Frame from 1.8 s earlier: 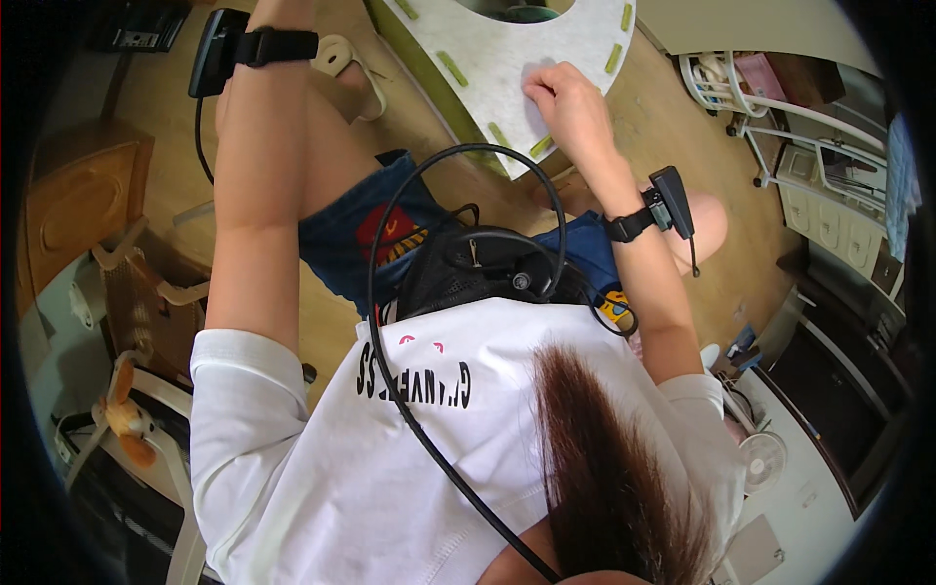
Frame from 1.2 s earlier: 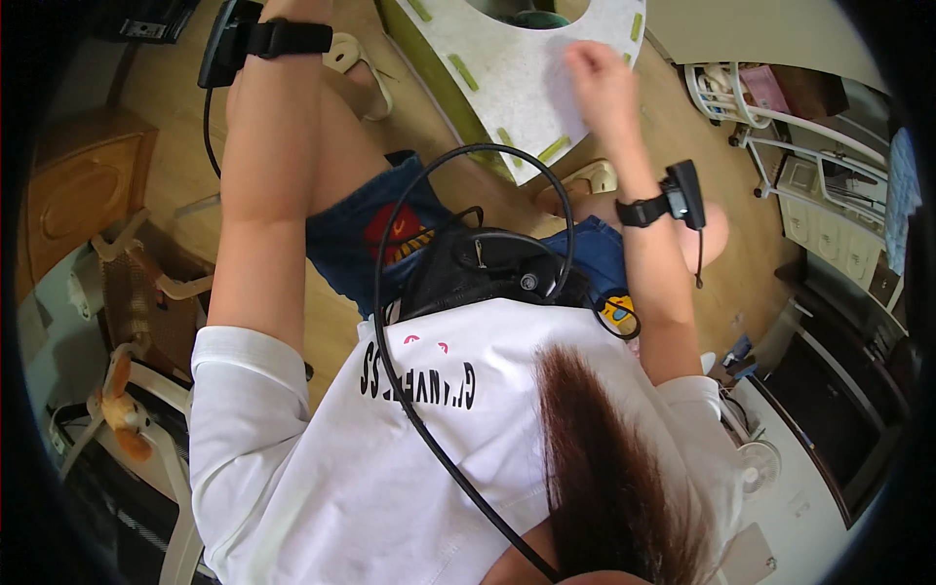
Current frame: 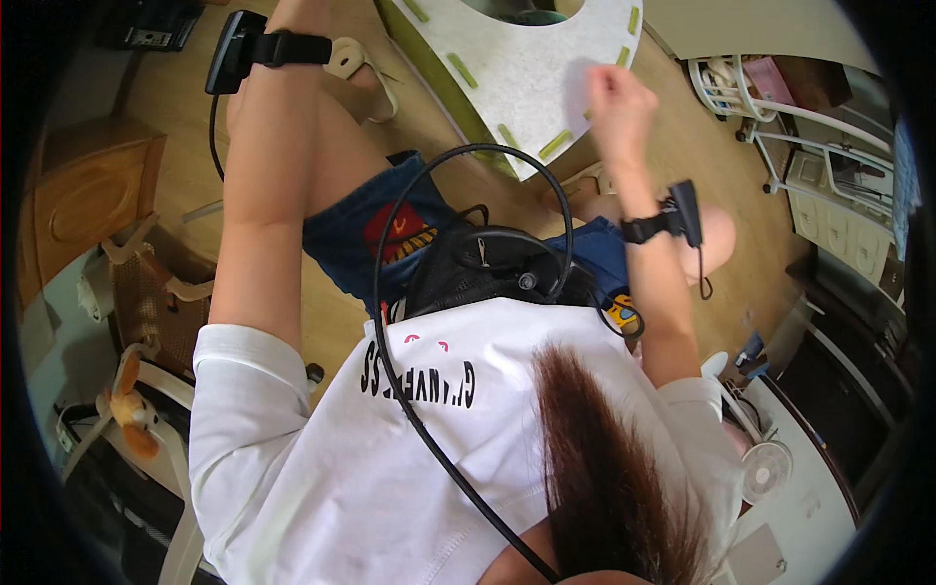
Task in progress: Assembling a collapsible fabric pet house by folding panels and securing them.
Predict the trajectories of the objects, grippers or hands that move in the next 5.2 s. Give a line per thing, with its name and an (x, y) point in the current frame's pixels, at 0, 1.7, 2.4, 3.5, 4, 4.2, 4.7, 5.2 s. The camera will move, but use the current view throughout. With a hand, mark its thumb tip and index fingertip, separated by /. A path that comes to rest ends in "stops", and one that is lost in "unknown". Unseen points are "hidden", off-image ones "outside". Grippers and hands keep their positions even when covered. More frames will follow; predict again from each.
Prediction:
green and white felt pet house: (515, 53) (504, 28) stops
left hand: outside (389, 9)/(387, 23) outside outside outside outside outside outside
right hand: (598, 74)/(600, 79) (635, 113)/(638, 98) (633, 117)/(635, 100) stops

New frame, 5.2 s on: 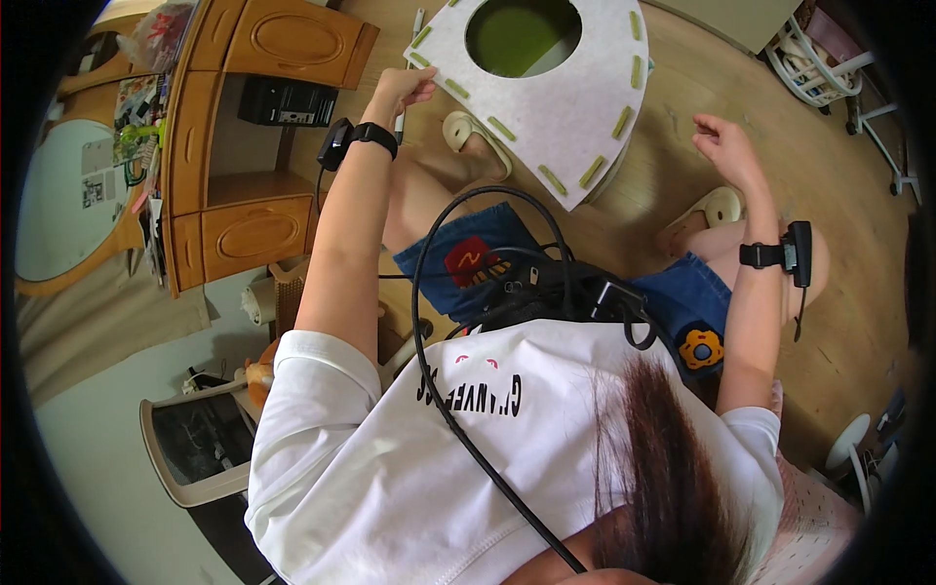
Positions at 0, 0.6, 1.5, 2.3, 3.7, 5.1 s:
left hand: (429, 73)/(431, 79) (442, 79)/(439, 77) (507, 113)/(506, 111) (544, 179)/(554, 175) (560, 185)/(550, 191) (620, 92)/(623, 101)
right hand: (697, 137)/(697, 119) (694, 140)/(695, 121) (691, 142)/(692, 121) (691, 143)/(691, 123) (686, 144)/(686, 122) (618, 117)/(616, 89)

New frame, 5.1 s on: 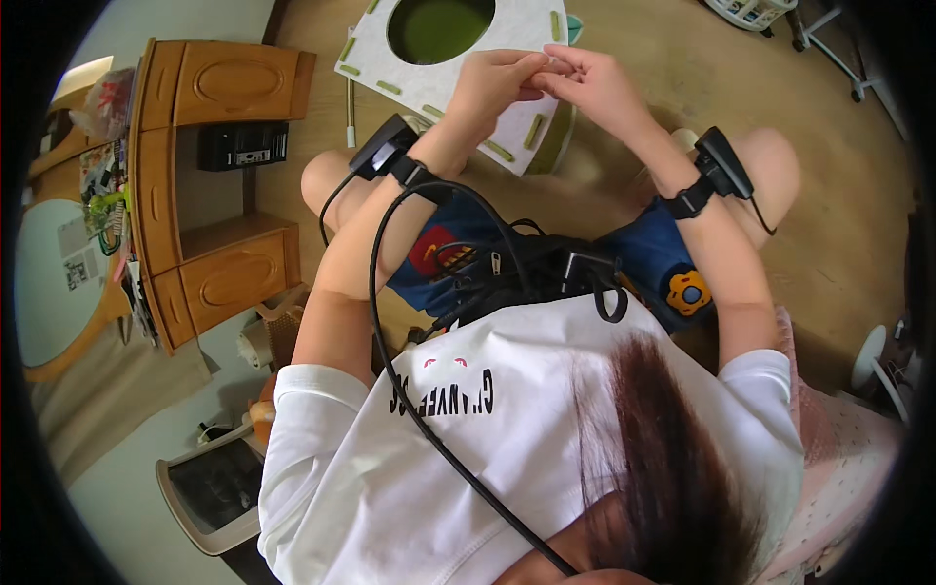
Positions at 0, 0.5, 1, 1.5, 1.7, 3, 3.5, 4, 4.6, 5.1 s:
green and white felt pet house: (475, 61) (475, 61) (483, 71) (483, 76) (481, 82) (480, 95) (505, 76) (502, 73) stops
left hand: (542, 55)/(549, 64) (464, 45)/(452, 27) (452, 64)/(449, 51) (458, 65)/(456, 70) (456, 65)/(458, 71) (457, 69)/(452, 71) (471, 35)/(466, 39) stops
right hand: (546, 79)/(541, 54) (732, 44)/(761, 23) (570, 87)/(568, 75) (523, 91)/(525, 84) (541, 77)/(542, 71) (617, 124)/(623, 115) (566, 139)/(567, 158) (582, 114)/(574, 120) (579, 105)/(572, 112) (606, 75)/(606, 78)

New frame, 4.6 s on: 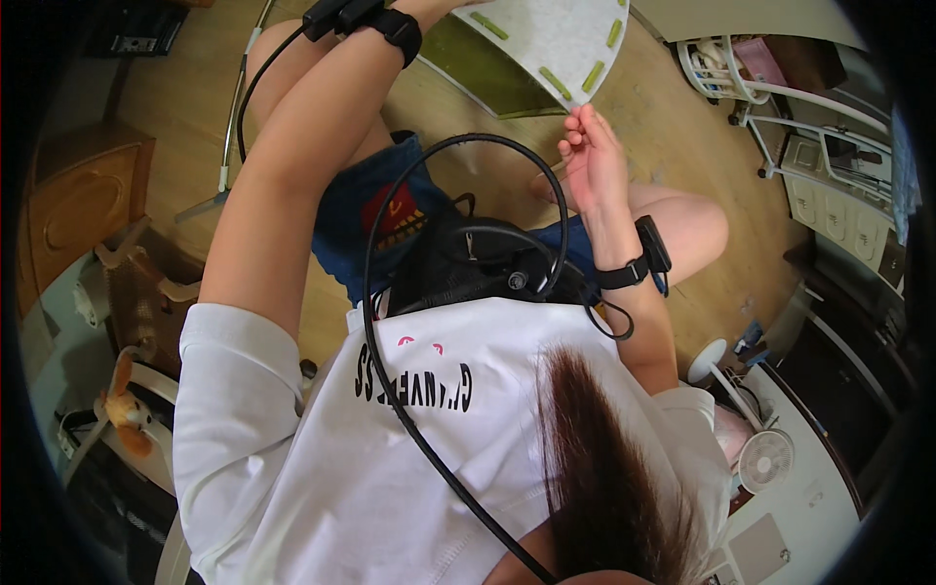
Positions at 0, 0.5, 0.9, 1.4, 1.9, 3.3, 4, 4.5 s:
green and white felt pet house: (524, 37) (525, 33) (513, 21) (491, 12) (488, 11) (480, 11) (485, 9) (475, 11)
left hand: outside outside outside (555, 20)/outside (548, 21)/outside (491, 34)/(476, 16) (526, 10)/(464, 6) outside
right hand: (588, 107)/(576, 109) (617, 93)/(611, 93) (606, 93)/(595, 96) (568, 115)/(561, 119) (568, 102)/(566, 109) (597, 70)/(592, 74) outside (615, 49)/(634, 51)

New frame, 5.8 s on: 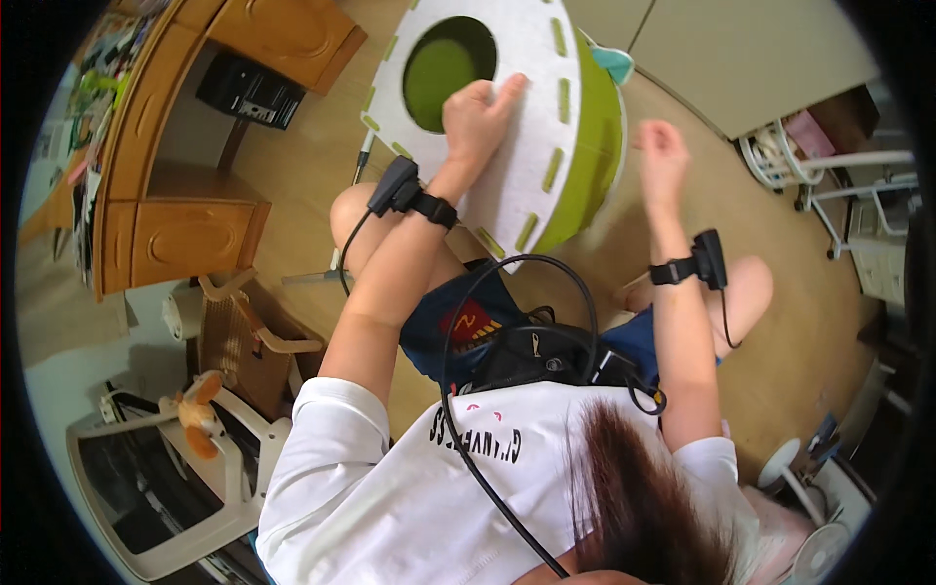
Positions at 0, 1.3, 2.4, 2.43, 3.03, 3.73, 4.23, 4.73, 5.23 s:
green and white felt pet house: (505, 117) (522, 158) (525, 157) (526, 155) (524, 157) (529, 148) (537, 152) (531, 179) (538, 184)
left hand: (521, 81)/(488, 115) (543, 127)/(547, 128) (531, 90)/(533, 97) (529, 94)/(527, 99) (510, 75)/(513, 88) (576, 44)/(570, 34) (417, 51)/(414, 62) (422, 161)/(423, 162) (475, 244)/(454, 238)
right hand: (646, 130)/(650, 125) (626, 122)/(627, 99) (627, 131)/(627, 108) (627, 132)/(627, 109) (623, 132)/(625, 107) (598, 143)/(602, 121) (590, 140)/(594, 119) (583, 151)/(586, 127) (580, 165)/(585, 141)

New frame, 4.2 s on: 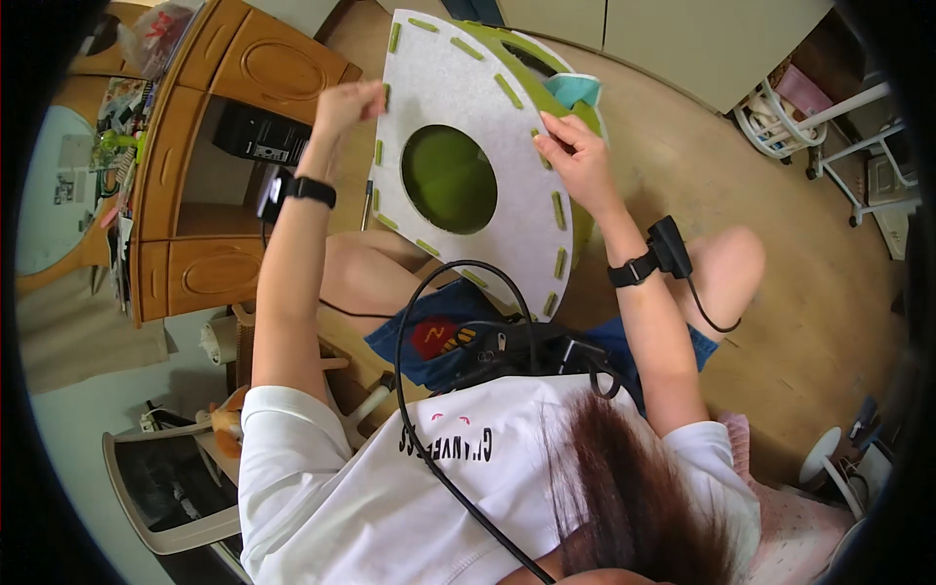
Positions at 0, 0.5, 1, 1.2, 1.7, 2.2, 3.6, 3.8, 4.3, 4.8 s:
green and white felt pet house: (490, 161) (486, 187) (488, 191) (486, 189) (483, 194) (481, 193) (489, 193) (492, 184) (496, 162) (495, 157)
left hand: (380, 87)/(381, 98) (405, 184)/(407, 185) (464, 255)/(444, 252) (457, 259)/(449, 257) (442, 256)/(445, 254) (439, 222)/(443, 222) (449, 235)/(449, 233) (469, 190)/(471, 190) (515, 148)/(530, 157) (463, 136)/(487, 155)
right hand: (538, 140)/(542, 118) (531, 152)/(532, 128) (527, 166)/(529, 141) (524, 165)/(526, 140) (525, 168)/(526, 139) (525, 162)/(526, 133) (522, 159)/(527, 133) (523, 162)/(529, 126) (528, 165)/(524, 144) (550, 149)/(547, 149)

